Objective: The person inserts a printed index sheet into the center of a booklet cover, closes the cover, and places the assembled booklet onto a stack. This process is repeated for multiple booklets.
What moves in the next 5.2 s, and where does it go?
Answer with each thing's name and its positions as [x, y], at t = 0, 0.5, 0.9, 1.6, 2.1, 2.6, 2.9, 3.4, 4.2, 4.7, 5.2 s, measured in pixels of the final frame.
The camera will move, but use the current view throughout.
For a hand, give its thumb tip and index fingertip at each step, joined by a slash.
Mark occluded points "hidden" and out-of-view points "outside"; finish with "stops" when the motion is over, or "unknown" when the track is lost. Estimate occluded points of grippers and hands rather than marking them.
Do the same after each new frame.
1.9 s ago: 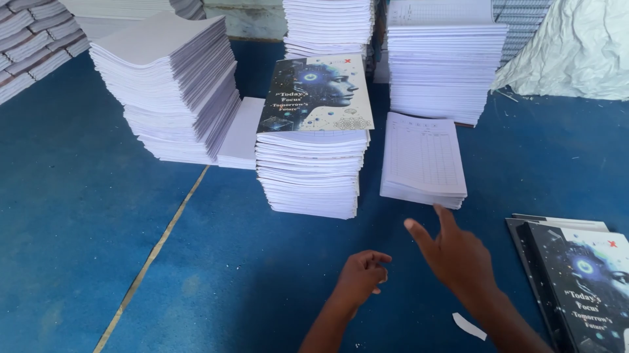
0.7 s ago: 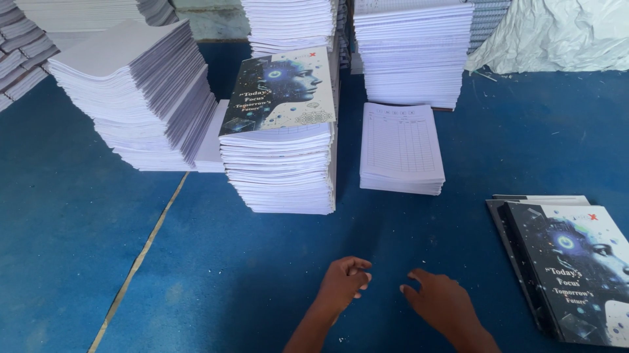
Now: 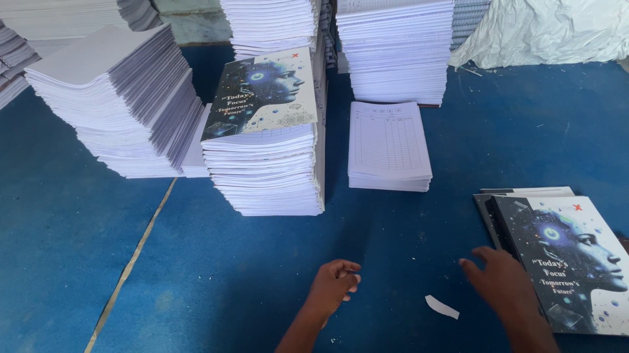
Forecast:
printed booklet cover with a face design: [564, 261] [564, 261] [510, 269] [469, 265] [436, 247] [402, 251] [384, 253] [372, 242] [369, 243] [369, 245] [373, 251]
left hand: [357, 278]/[359, 270] [339, 276]/[341, 270] [329, 281]/[332, 275] [314, 272]/[318, 268] [325, 262]/[328, 259] [328, 263]/[331, 260] [320, 263]/[325, 260] [332, 256]/[341, 259] [342, 268]/[347, 261] [343, 271]/[348, 264] [343, 275]/[346, 268]
right hand: [462, 263]/[477, 255] [451, 268]/[479, 260] [451, 279]/[494, 276] [437, 265]/[443, 265] [406, 252]/[412, 253] [368, 254]/[376, 255] [354, 256]/[362, 258] [341, 248]/[349, 250] [336, 246]/[345, 249] [369, 246]/[380, 245] [392, 253]/[405, 265]

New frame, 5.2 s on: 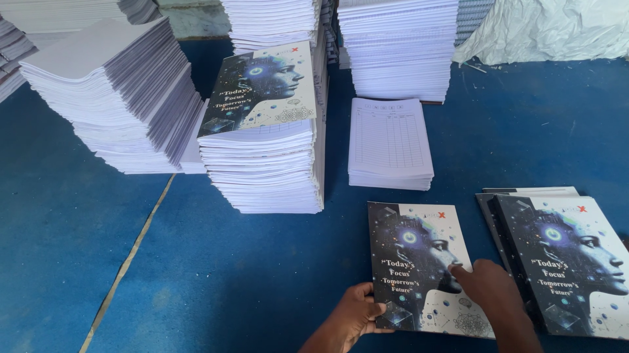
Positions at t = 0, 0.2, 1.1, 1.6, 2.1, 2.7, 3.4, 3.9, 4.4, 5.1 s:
printed booklet cover with a face design: [425, 267] [425, 266] [453, 276] [480, 278] [464, 273] [435, 265] [405, 262] [414, 279] [428, 308] [455, 307]
left hand: [384, 305]/[386, 293] [387, 306]/[388, 294] [413, 319]/[400, 297] [439, 321]/[424, 301] [432, 313]/[415, 292] [414, 302]/[405, 286] [361, 254]/[365, 258] [365, 247]/[349, 236] [362, 295]/[339, 244] [357, 303]/[349, 270]
right hand: [452, 270]/[471, 288] [452, 269]/[472, 285] [494, 264]/[499, 262] [523, 252]/[509, 263] [478, 259]/[469, 255] [427, 275]/[422, 257] [384, 279]/[400, 249] [396, 303]/[416, 266] [417, 330]/[436, 285] [470, 328]/[474, 287]

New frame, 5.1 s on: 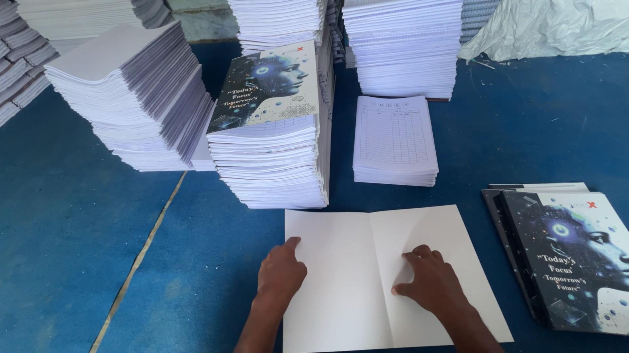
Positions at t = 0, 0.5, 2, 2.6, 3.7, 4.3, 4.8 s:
printed booklet cover with a face design: [383, 275] [390, 262] [433, 248] [370, 264] stops
left hand: [294, 265]/[294, 238] [303, 259]/[306, 235] [403, 231]/[402, 230] [412, 158]/[412, 161] [389, 129]/[385, 130] [390, 136]/[385, 137] [381, 151]/[378, 150]
right hand: [396, 294]/[408, 259] [422, 276]/[426, 240] [458, 245]/[473, 228] [451, 206]/[466, 198] [407, 176]/[417, 172] [402, 187]/[411, 182] [394, 196]/[404, 190]

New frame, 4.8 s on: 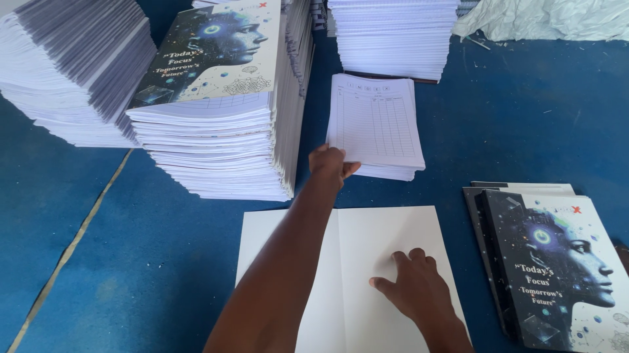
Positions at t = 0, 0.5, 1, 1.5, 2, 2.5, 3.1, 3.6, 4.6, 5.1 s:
printed booklet cover with a face design: [345, 276] [345, 276] [345, 276] [345, 276] [345, 276] [345, 276] [345, 276] [345, 276] outside outside
bundle of printed index sheets: [375, 121] outside hidden hidden hidden hidden hidden hidden hidden hidden
left hand: [340, 148]/[335, 143] [275, 234]/[279, 225] outside outside outside outside outside outside outside unknown
right hand: [370, 283]/[398, 262] outside/[337, 332] outside outside outside outside outside outside outside outside

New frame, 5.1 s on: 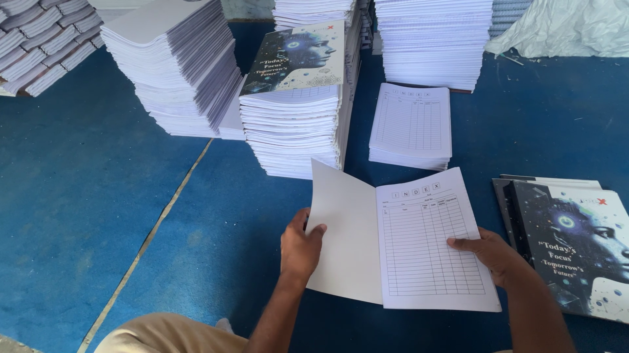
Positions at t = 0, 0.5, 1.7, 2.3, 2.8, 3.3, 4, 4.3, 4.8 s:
printed booklet cover with a face design: [374, 241] [370, 239] [379, 267] [381, 292] [385, 304] [387, 303] [383, 286] stops
bundle of printed index sheets: [433, 242] [429, 239] [395, 329] outside outside outside outside outside outside
left hand: [322, 227]/[316, 213] [361, 214]/[358, 189] [387, 302]/[387, 280] outside/[388, 337] outside/[354, 344] outside/[321, 339] [335, 320]/[332, 302] [335, 321]/[331, 301] [330, 321]/[328, 300]
right hand: [450, 242]/[455, 236] [445, 237]/[449, 232] [391, 297]/[393, 289] [392, 331]/[389, 332] [400, 352]/[401, 346] outside/[397, 352] [399, 314]/[396, 315] [417, 309]/[407, 316] [405, 321]/[412, 320]

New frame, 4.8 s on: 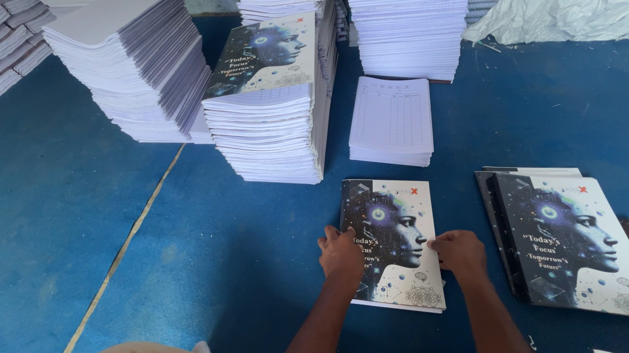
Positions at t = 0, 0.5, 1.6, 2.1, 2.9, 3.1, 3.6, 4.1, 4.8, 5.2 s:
printed booklet cover with a face design: [391, 243] [392, 233] [385, 209] [379, 208] [321, 170] [295, 137] [260, 105] outside outside outside
bundle of printed index sheets: [397, 307] [397, 296] [385, 269] [377, 275] [309, 254] [287, 222] [252, 191] outside outside outside
left hand: [357, 249]/[352, 231] [356, 237]/[333, 215] [357, 206]/[361, 203] [345, 205]/[350, 204] [273, 169]/[278, 168] [247, 140]/[253, 140] [199, 106]/[212, 106] outside outside outside
right hand: [430, 244]/[437, 244] [430, 236]/[438, 236] [422, 213]/[424, 216] [419, 208]/[413, 213] [379, 208]/[370, 211] [351, 205]/[348, 209] [318, 179]/[322, 178] outside outside outside

